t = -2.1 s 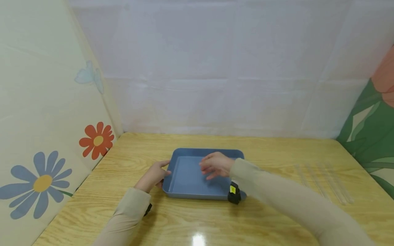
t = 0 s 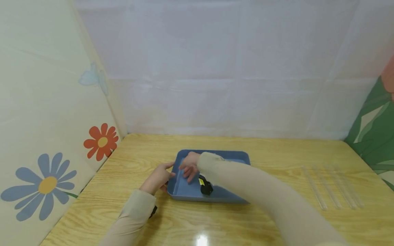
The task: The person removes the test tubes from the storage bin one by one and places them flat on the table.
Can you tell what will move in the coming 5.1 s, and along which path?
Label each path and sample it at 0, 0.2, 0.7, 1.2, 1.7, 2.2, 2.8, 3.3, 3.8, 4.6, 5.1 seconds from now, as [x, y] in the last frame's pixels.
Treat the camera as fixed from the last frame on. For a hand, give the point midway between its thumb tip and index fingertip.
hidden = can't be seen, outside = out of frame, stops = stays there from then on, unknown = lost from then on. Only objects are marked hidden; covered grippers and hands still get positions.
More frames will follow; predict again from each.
clear glass test tube: [179, 176] [179, 176] [180, 176] [182, 175] [190, 173] [199, 173] [207, 172] [213, 173] [216, 173] [225, 173] [231, 173]
right hand: [176, 165] [175, 166] [173, 167] [175, 167] [179, 164] [187, 163] [195, 160] [201, 159] [204, 159] [213, 159] [220, 159]

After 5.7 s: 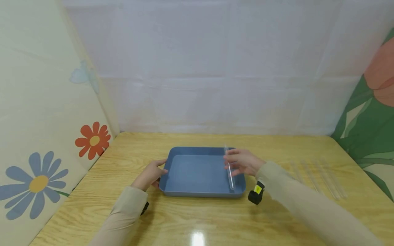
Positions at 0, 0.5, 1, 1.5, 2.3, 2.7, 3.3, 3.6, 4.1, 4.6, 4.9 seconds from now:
clear glass test tube: [229, 168] [235, 168] [241, 168] [248, 169] [266, 173] [270, 175] [275, 177] [280, 180] [286, 186] [285, 188] [288, 184]
right hand: [218, 156] [223, 156] [229, 157] [235, 158] [253, 161] [257, 164] [263, 168] [268, 170] [272, 175] stops

